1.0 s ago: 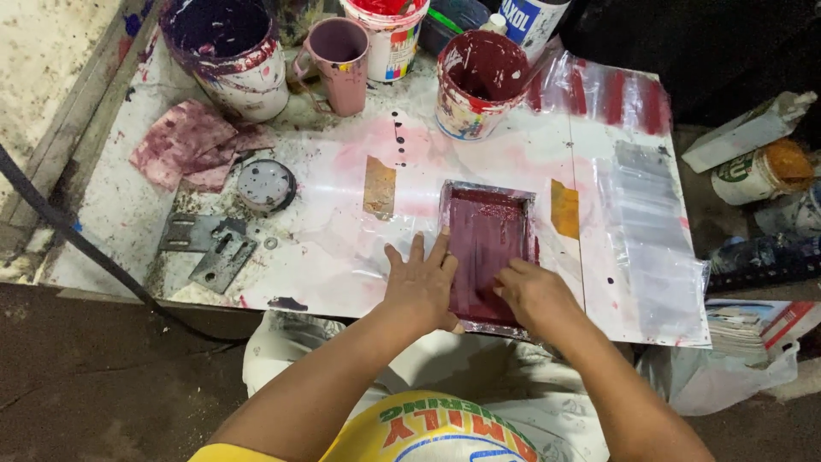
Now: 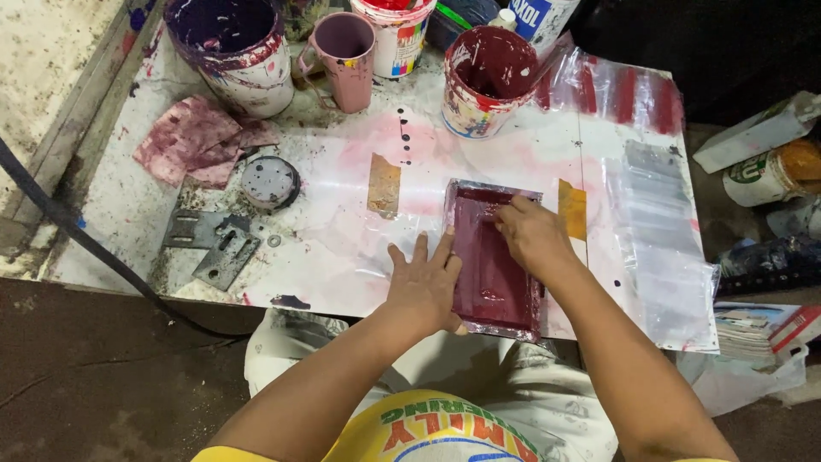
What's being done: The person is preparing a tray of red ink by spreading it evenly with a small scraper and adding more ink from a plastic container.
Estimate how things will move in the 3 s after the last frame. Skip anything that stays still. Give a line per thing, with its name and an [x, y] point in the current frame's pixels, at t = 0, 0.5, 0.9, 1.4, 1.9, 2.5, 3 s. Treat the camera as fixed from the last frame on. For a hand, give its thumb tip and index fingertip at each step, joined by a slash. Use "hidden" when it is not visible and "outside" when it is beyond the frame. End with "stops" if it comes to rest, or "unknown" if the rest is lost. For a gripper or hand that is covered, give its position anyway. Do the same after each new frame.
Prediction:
small ink-covered scraper: [496, 216] [499, 294] [507, 214] [500, 211] [489, 216] [496, 214] [496, 298]
right hand: [497, 222]/[503, 221] [503, 294]/[509, 298] [512, 218]/[513, 210] [501, 213]/[501, 207] [491, 215]/[495, 217] [501, 211]/[502, 210] [507, 305]/[514, 314]

